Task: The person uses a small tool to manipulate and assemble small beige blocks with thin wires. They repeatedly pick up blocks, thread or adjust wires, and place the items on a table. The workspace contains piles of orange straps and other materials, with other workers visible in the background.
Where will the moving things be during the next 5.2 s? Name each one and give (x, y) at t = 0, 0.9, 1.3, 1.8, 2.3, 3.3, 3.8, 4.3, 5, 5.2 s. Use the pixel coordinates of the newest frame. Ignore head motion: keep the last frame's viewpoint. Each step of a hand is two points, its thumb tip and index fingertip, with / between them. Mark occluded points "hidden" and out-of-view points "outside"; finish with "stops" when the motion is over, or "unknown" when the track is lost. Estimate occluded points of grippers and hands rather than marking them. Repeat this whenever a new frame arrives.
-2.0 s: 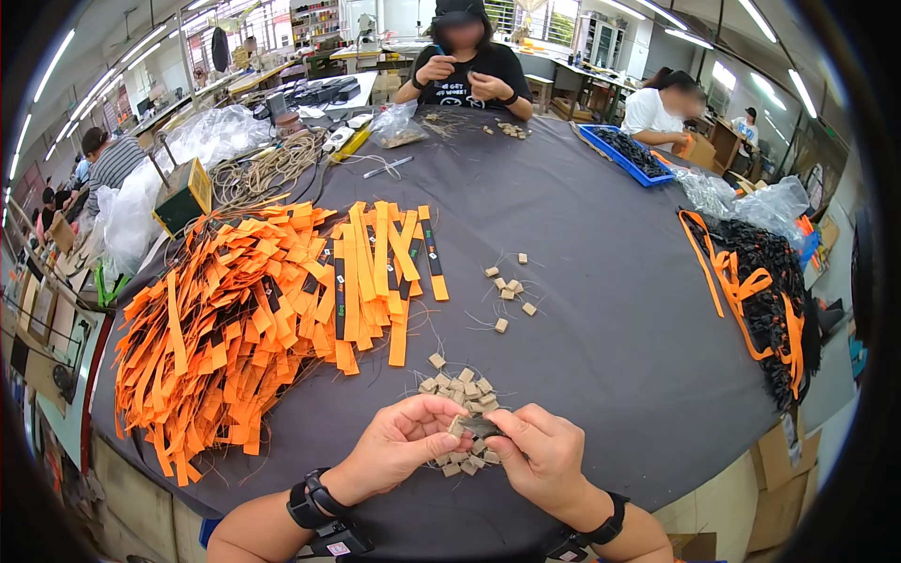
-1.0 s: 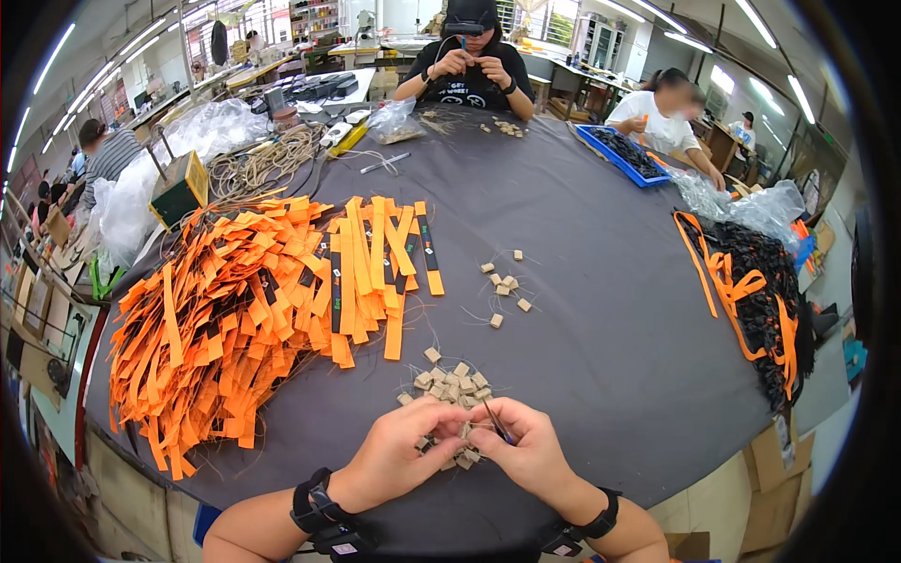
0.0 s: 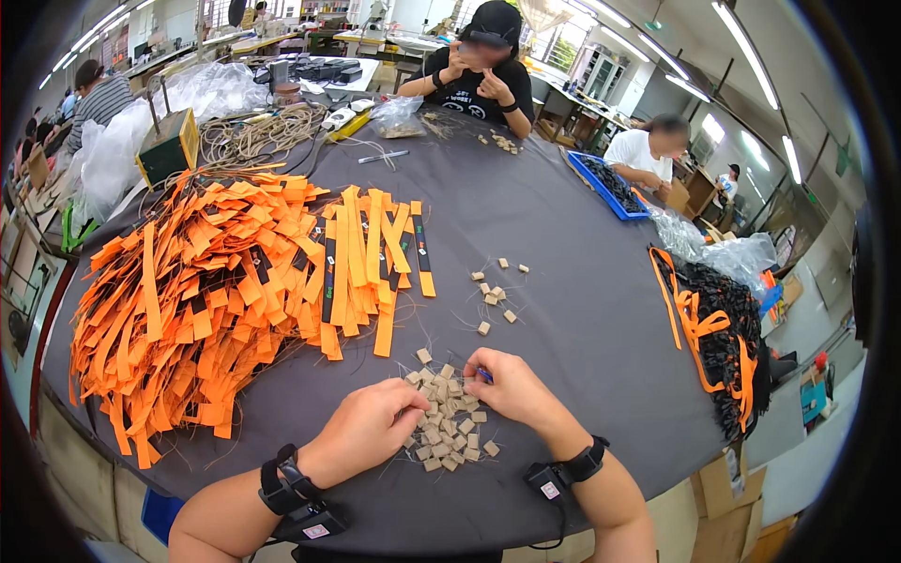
blue-handled thread snips: (484, 374) (509, 414) (508, 409) (469, 413) (460, 417) (458, 417) (456, 421) (454, 422) (461, 413) (461, 414)
small beige block: hidden (454, 424) (439, 405) (435, 407) stops
left hand: (417, 412)/(424, 405) (444, 434)/(459, 410) (431, 414)/(448, 399) (424, 413)/(444, 401) (427, 416)/(449, 398) stops
right hand: (467, 384)/(471, 375) (466, 421)/(463, 408) (486, 412)/(495, 380) (467, 430)/(479, 397) (464, 432)/(473, 401) (461, 429)/(471, 405) (454, 431)/(459, 407) (455, 431)/(462, 409) (466, 425)/(472, 402) (460, 427)/(467, 404)

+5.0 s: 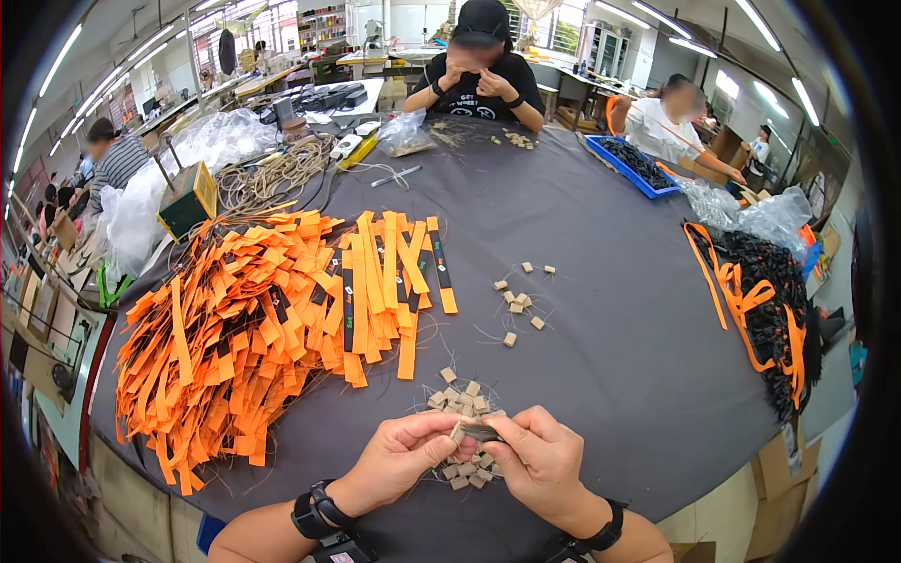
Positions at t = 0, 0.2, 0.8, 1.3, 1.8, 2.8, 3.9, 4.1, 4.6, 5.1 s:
blue-handled thread snips: (483, 432) (482, 433) (515, 449) (496, 448) (502, 445) (493, 425) (481, 431) stops
small beige block: (458, 432) (457, 433) (476, 444) (469, 448) (472, 466) (458, 428) (459, 421) (460, 419) (464, 429) (457, 423)
left hand: (447, 441)/(468, 420) (449, 441)/(471, 420) (460, 455)/(464, 430) (453, 448)/(457, 441) (451, 458)/(472, 446) (440, 433)/(463, 418) (447, 429)/(470, 411) (448, 430)/(470, 412) (450, 437)/(472, 418) (443, 431)/(467, 412)
right hand: (489, 443)/(493, 420) (483, 446)/(488, 423) (472, 455)/(482, 432) (470, 454)/(473, 443) (472, 454)/(476, 447) (500, 441)/(499, 410) stops

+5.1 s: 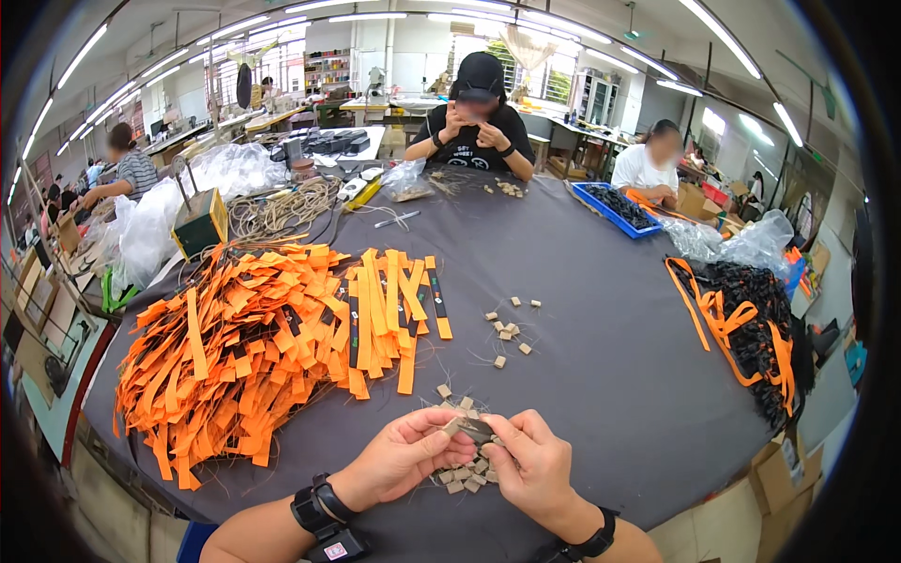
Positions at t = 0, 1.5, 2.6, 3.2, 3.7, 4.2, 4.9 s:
blue-handled thread snips: (480, 431) (477, 437) (457, 386) (473, 469) (496, 426) (473, 437) (470, 439)
small beige block: (453, 425) (452, 437) (484, 304) stops
small beige block: (443, 390) (443, 390) hidden hidden (448, 434) stops
left hand: (440, 432)/(462, 417) (442, 440)/(460, 423) (406, 403)/(414, 402) (451, 470)/(474, 462) (439, 442)/(451, 426) stops
right hand: (487, 446)/(489, 418) (485, 449)/(485, 426) (447, 396)/(450, 381) (489, 466)/(461, 450) (488, 447)/(493, 410) (481, 452)/(480, 423) (479, 451)/(476, 424)

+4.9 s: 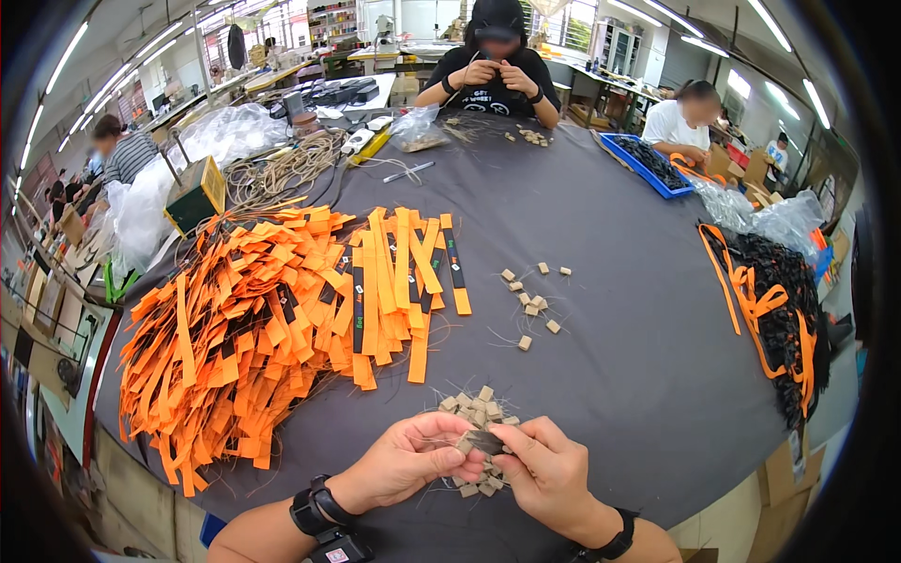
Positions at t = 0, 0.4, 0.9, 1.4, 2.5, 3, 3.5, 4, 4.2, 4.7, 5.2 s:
blue-handled thread snips: (489, 443) (493, 445) (491, 444) (486, 447) (527, 459) (516, 451) (522, 459) (493, 437) (483, 443) stops
small beige block: (465, 443) (466, 442) (468, 437) (464, 440) (474, 446) (481, 456) (484, 461) (462, 430) (467, 433) (467, 435) (470, 441)
left hand: (452, 449)/(470, 428) (453, 449)/(470, 428) (455, 446)/(469, 425) (454, 447)/(469, 428) (471, 462)/(470, 437) (470, 460)/(472, 451) (470, 461)/(491, 447) (450, 440)/(470, 418) (452, 444)/(472, 421) (453, 445)/(473, 422) (456, 448)/(478, 426)
right hand: (497, 455)/(496, 429) (499, 452)/(500, 433) (498, 458)/(501, 432) (497, 457)/(498, 436) (490, 458)/(495, 448) (491, 459)/(490, 448) (494, 457)/(499, 431) (498, 455)/(502, 427) (496, 457)/(496, 431) stops

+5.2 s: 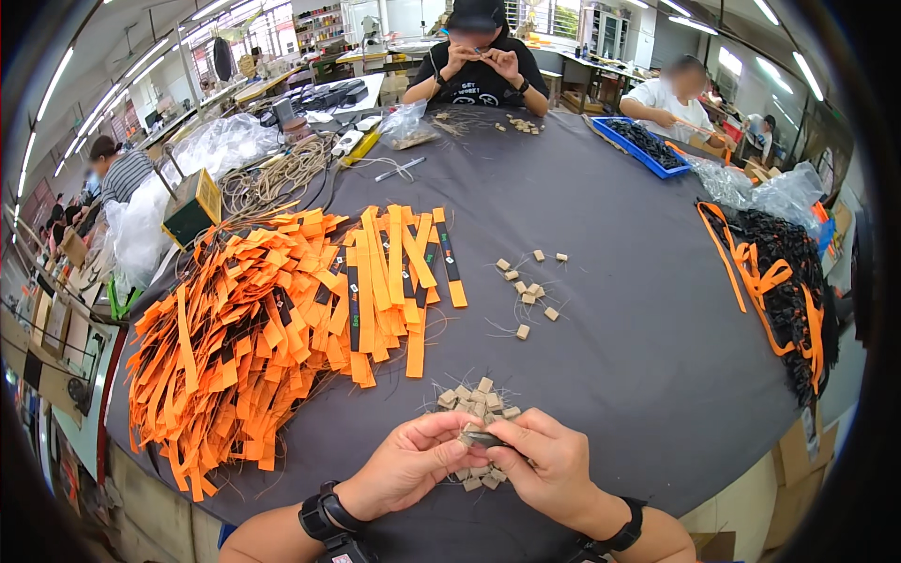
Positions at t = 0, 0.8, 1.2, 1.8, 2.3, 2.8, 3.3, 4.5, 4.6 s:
blue-handled thread snips: (487, 439) (490, 431) (493, 436) (543, 356) (503, 370) (522, 428) (535, 425) (489, 432) (489, 432)
small beige block: (467, 434) (466, 431) (471, 436) (458, 329) (448, 248) stops
small beige block: hidden hidden hidden hidden hidden (484, 444) (488, 449) (459, 431) (460, 431)
left hand: (455, 442)/(477, 418) (455, 439)/(475, 415) (456, 441)/(480, 420) (439, 414)/(447, 393) (433, 403)/(444, 395) (473, 446)/(478, 430) (476, 458)/(492, 434) (444, 435)/(466, 419) (445, 435)/(466, 419)
right hand: (493, 450)/(494, 427) (498, 444)/(502, 419) (496, 445)/(499, 422) (521, 366)/(514, 364) (496, 379)/(498, 367) (488, 444)/(490, 439) (502, 441)/(495, 450) (500, 447)/(498, 420) (500, 446)/(498, 419)

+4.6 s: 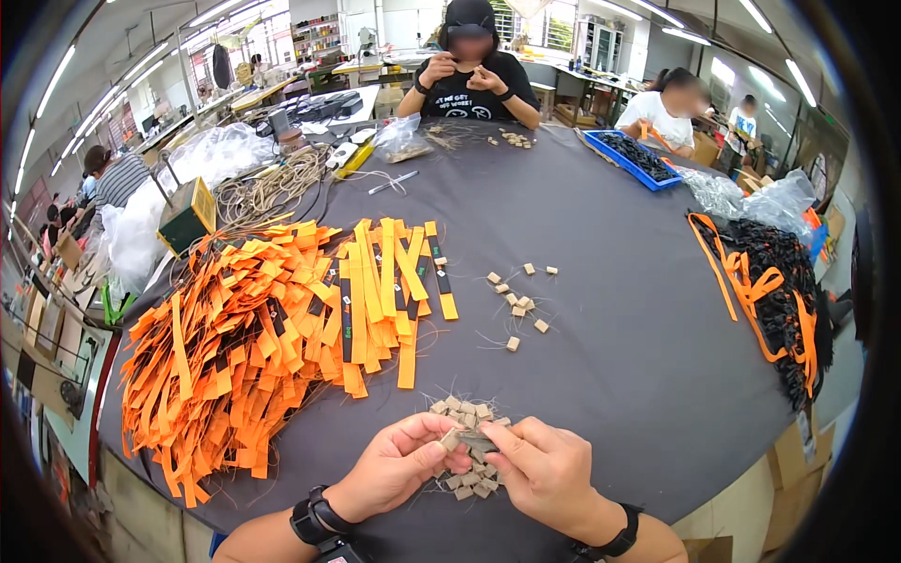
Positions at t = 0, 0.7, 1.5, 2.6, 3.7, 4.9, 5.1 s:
blue-handled thread snips: (480, 442) (479, 443) (476, 446) (474, 448) (509, 455) (503, 454) (504, 432)
small beige block: (450, 441) (452, 443) (456, 439) (454, 442) (467, 455) (471, 459) (447, 436)
left hand: (436, 445)/(457, 429) (439, 445)/(460, 431) (441, 445)/(459, 430) (442, 448)/(460, 430) (458, 457)/(464, 448) (465, 465)/(472, 443) (433, 442)/(457, 424)
right hand: (490, 456)/(489, 429) (489, 455)/(485, 431) (491, 458)/(489, 437) (483, 461)/(484, 438) (474, 461)/(481, 455) (479, 456)/(476, 451) (495, 447)/(497, 410)

